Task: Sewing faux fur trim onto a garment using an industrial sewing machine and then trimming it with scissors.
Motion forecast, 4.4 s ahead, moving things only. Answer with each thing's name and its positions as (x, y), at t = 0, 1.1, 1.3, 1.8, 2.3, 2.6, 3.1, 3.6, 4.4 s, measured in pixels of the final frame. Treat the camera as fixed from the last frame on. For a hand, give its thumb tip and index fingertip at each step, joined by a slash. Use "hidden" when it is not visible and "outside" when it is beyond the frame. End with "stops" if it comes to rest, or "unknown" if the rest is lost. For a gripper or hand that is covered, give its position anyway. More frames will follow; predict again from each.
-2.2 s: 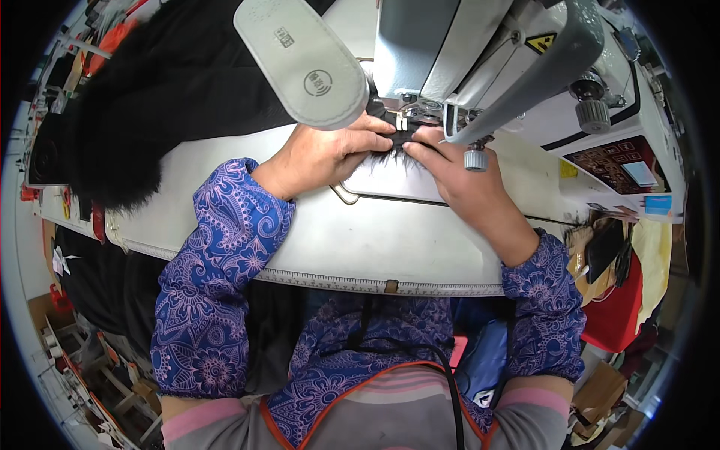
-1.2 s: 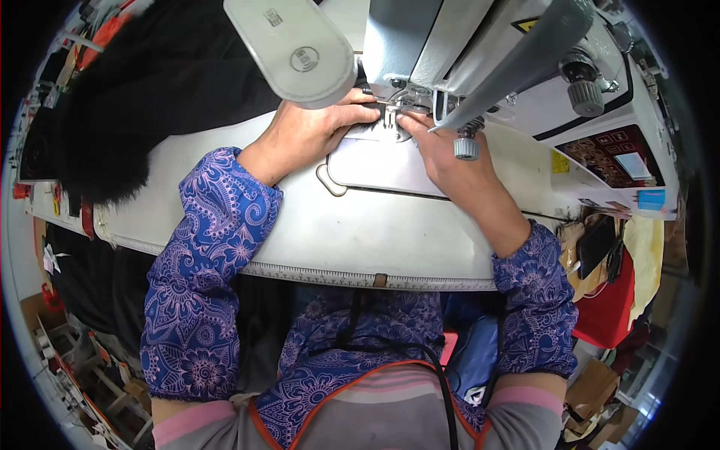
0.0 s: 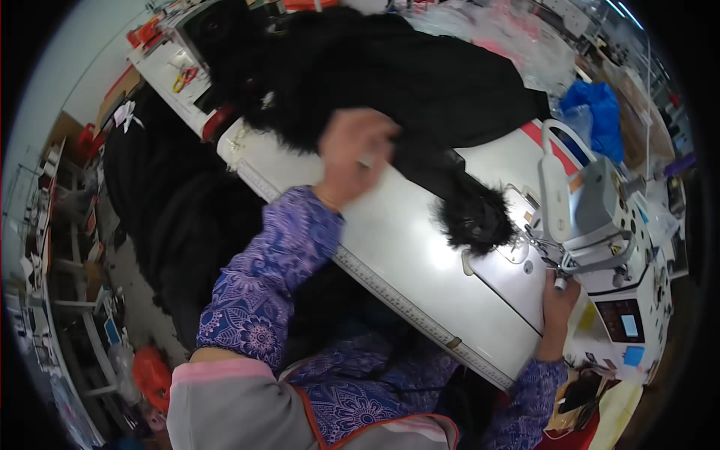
large black scissors: hidden hidden (593, 411) (593, 411) (593, 411) (593, 411) (593, 411) (595, 400) (525, 394)
black faux fur strip: hidden (428, 336) (439, 355) (455, 374) (404, 317) (351, 300) (431, 384) (455, 359) (449, 370)
left hand: (384, 138)/(390, 130) (418, 341)/(431, 331) (423, 351)/(432, 345) (431, 365)/(454, 366) (380, 284)/(391, 261) (273, 203)/(271, 182) (411, 384)/(427, 373) (437, 355)/(432, 366) (422, 367)/(413, 375)
right hand: (549, 273)/(556, 269) (440, 340)/(449, 327) (447, 369)/(453, 360) (589, 414)/(594, 416) (425, 388)/(427, 372) (409, 386)/(409, 383) (443, 399)/(449, 391) (583, 406)/(589, 408) (465, 397)/(480, 399)

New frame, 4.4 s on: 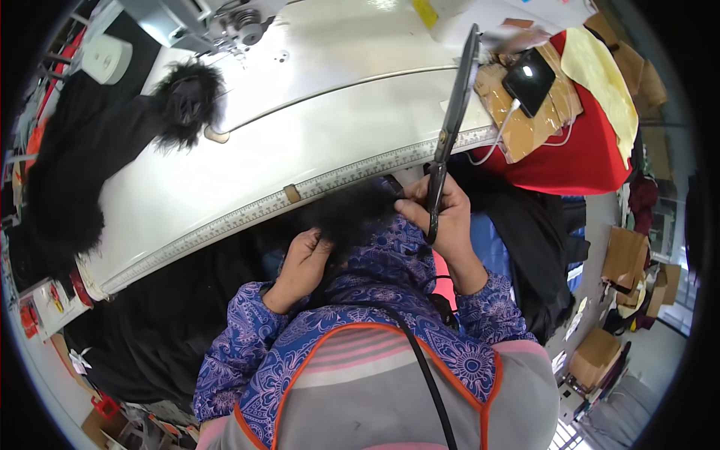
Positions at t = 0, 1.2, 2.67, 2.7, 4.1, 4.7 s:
large black scissors: (446, 144) (358, 162) (443, 137) (422, 153) (393, 139) (373, 160)
black faux fur strip: (351, 209) (307, 205) (260, 101) (265, 100) (297, 212) (336, 223)
left hand: (330, 235)/(339, 246) (287, 238)/(287, 228) (246, 117)/(238, 113) (253, 114)/(246, 110) (301, 213)/(284, 173) (333, 236)/(325, 206)
right hand: (396, 212)/(413, 198) (359, 182)/(370, 170) (423, 184)/(440, 159) (416, 220)/(429, 185) (348, 213)/(369, 196) (361, 217)/(370, 202)

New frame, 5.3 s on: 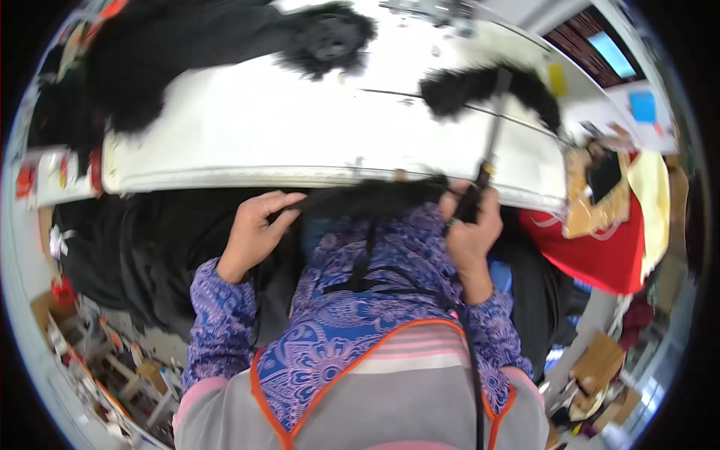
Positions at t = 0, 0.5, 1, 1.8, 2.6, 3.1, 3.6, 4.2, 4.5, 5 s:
large black scissors: (486, 171) (498, 172) (491, 170) (531, 152) (428, 175) (513, 174) (404, 185) (507, 167) (504, 164) (472, 164)
black faux fur strip: (371, 199) (354, 192) (332, 188) (265, 98) stops
black faux fur strip: hidden hidden hidden hidden (228, 147) (352, 194) (406, 227) (429, 211) (425, 211) (395, 203)
left hand: (292, 212)/(302, 199) (269, 198)/(269, 183) (244, 192)/(242, 179) (118, 186)/(119, 180) (316, 238)/(316, 226) (260, 196)/(257, 180) (409, 256)/(407, 214) (391, 217)/(381, 220) (385, 221)/(375, 221) (346, 211)/(342, 199)
right hand: (447, 199)/(458, 193) (453, 195)/(468, 192) (446, 200)/(461, 188) (495, 183)/(503, 182) (390, 226)/(403, 175) (469, 214)/(487, 204) (418, 240)/(439, 222) (471, 220)/(485, 211) (475, 216)/(488, 208) (446, 201)/(461, 194)

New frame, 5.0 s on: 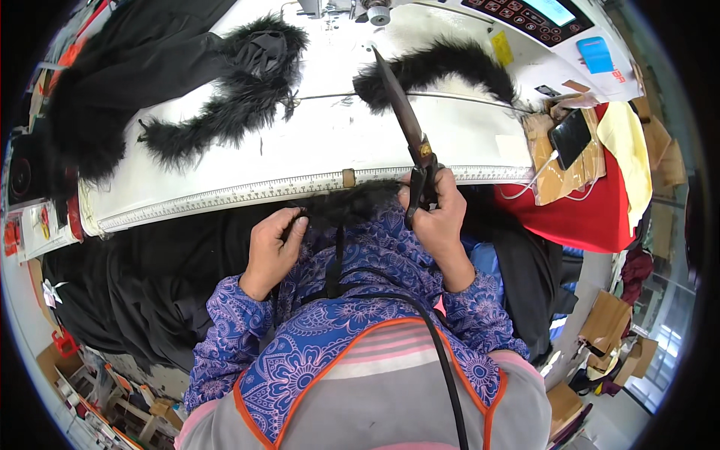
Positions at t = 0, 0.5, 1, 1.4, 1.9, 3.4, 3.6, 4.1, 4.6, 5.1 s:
large black scissors: (422, 150) (439, 149) (448, 147) (599, 111) (409, 169) (433, 164) (435, 154) (440, 155) (443, 156) (560, 122)
black faux fur strip: (351, 204) (306, 206) (280, 195) (396, 70) (412, 65) (380, 222) (371, 206) (307, 203) (283, 198) (345, 138)
left hand: (305, 220)/(299, 210) (227, 231)/(225, 217) (192, 212)/(182, 201) (359, 90)/(354, 77) (360, 76)/(352, 67) (372, 229)/(372, 210) (339, 220)/(339, 207) (225, 230)/(223, 215) (187, 215)/(180, 209) (243, 163)/(235, 153)
right hand: (401, 192)/(416, 182) (413, 186)/(425, 175) (420, 186)/(429, 175) (549, 124)/(568, 125) (411, 239)/(422, 226) (401, 219)/(414, 205) (406, 198)/(419, 187) (414, 188)/(424, 178) (413, 185)/(426, 174) (514, 137)/(526, 134)

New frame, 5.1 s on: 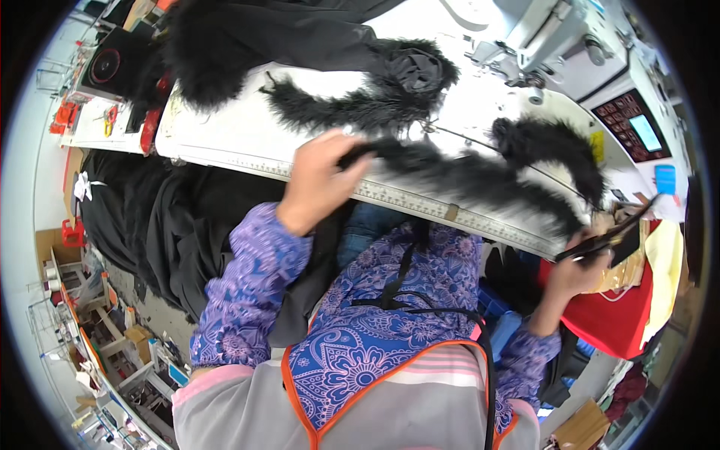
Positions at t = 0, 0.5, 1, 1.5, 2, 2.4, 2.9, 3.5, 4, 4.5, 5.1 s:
large black scissors: (621, 228) (570, 251) (511, 217) (529, 225) (573, 149) (570, 142) stops
black faux fur strip: (335, 111) (335, 111) (335, 111) (335, 111) (335, 111) (335, 111) (325, 115) (364, 99) (360, 96) (360, 92) (363, 82)
black faux fur strip: (461, 177) (541, 142) (548, 150) (452, 164) (443, 163) (481, 176) (466, 165) (478, 138) (473, 122) (480, 109) (483, 107)
short black faux fur piece: (557, 139) hidden hidden hidden (593, 143) (592, 155) stops
left hand: (368, 158)/(366, 146) (519, 130)/(511, 127) (509, 140)/(505, 135) (483, 142)/(478, 133) (440, 159)/(448, 151) (465, 150)/(473, 130) (390, 116)/(396, 102) (450, 126)/(460, 115) (455, 112)/(455, 101) (454, 98)/(456, 87) (458, 89)/(460, 81)
right hand: (583, 228)/(592, 229) (539, 303)/(541, 280) (491, 277)/(501, 272) (511, 276)/(526, 276) (567, 163)/(575, 154) (493, 178)/(498, 155) (486, 176)/(484, 163) (479, 136)/(480, 126) (478, 119)/(477, 108) (479, 106)/(481, 97) (479, 102)/(480, 94)

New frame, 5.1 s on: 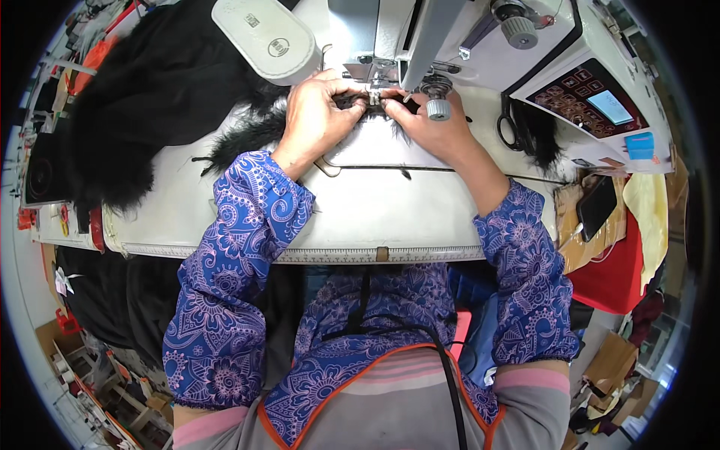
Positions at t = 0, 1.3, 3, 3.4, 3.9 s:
black faux fur strip: (259, 133) (259, 127) (254, 124) (256, 120) (254, 118)

